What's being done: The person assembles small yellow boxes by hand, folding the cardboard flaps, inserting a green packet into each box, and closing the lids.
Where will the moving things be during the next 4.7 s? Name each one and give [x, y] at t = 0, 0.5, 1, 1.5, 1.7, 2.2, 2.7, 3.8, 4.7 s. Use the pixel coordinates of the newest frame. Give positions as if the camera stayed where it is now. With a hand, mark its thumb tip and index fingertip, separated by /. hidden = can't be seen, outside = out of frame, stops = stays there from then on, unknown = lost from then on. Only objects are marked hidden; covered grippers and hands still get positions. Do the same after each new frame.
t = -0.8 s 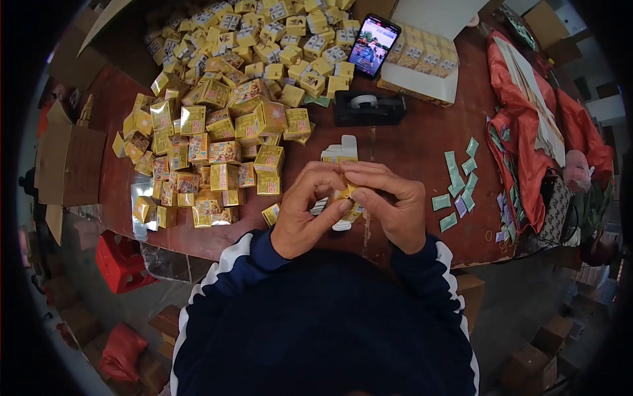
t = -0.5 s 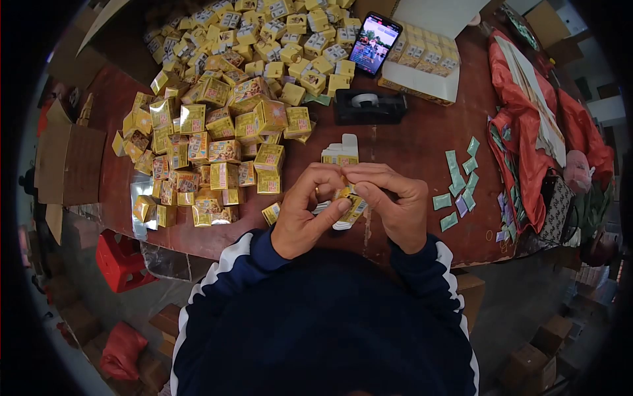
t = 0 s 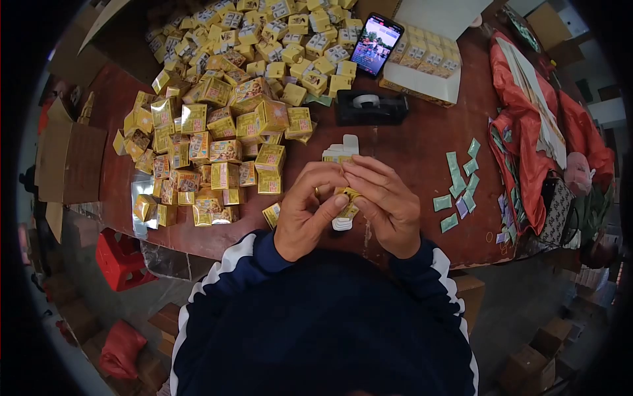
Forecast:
small yellow box: [345, 198] [342, 189] [355, 179] [352, 186] [348, 183] [351, 182] [354, 187] [359, 185] [359, 195]
green packet: [452, 160] [452, 160] [452, 160] [447, 157] [452, 152] [369, 174] [368, 189] hidden hidden
left hand: [343, 200]/[344, 181] [352, 205]/[339, 165] [350, 198]/[336, 146] [349, 207]/[347, 165] [345, 203]/[342, 162] [353, 203]/[356, 167] [355, 207]/[361, 170] [351, 204]/[363, 185] [354, 211]/[357, 185]
right hand: [356, 199]/[347, 177] [361, 201]/[356, 172] [375, 203]/[387, 171] [447, 162]/[455, 159] [450, 155]/[453, 150] [375, 179]/[381, 164] [376, 175]/[375, 166] [352, 212]/[358, 166] [363, 212]/[368, 186]

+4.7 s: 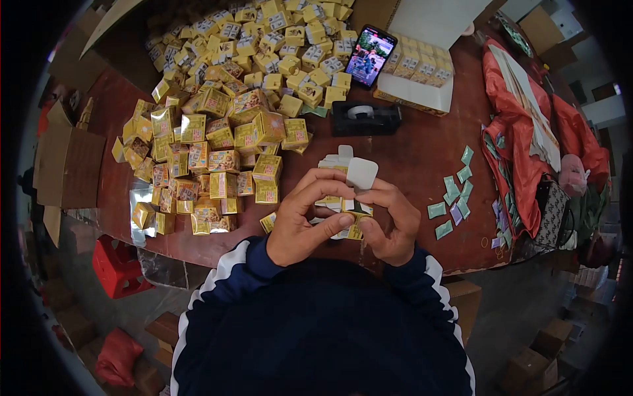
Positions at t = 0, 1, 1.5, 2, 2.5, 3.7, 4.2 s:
flat yellow box blank: [336, 165] [336, 165] [336, 165] [336, 165] [336, 165] [337, 176] [344, 182]
left hand: [349, 219]/[352, 193] [347, 221]/[350, 203] [349, 225]/[354, 194] [349, 221]/[357, 192] [343, 217]/[350, 199] [321, 206]/[319, 183] [335, 197]/[340, 204]
right hand: [358, 220]/[362, 194] [357, 221]/[362, 211] [360, 203]/[362, 193] [364, 209]/[368, 201] [366, 216]/[363, 199] [349, 186]/[358, 165] [354, 196]/[364, 176]

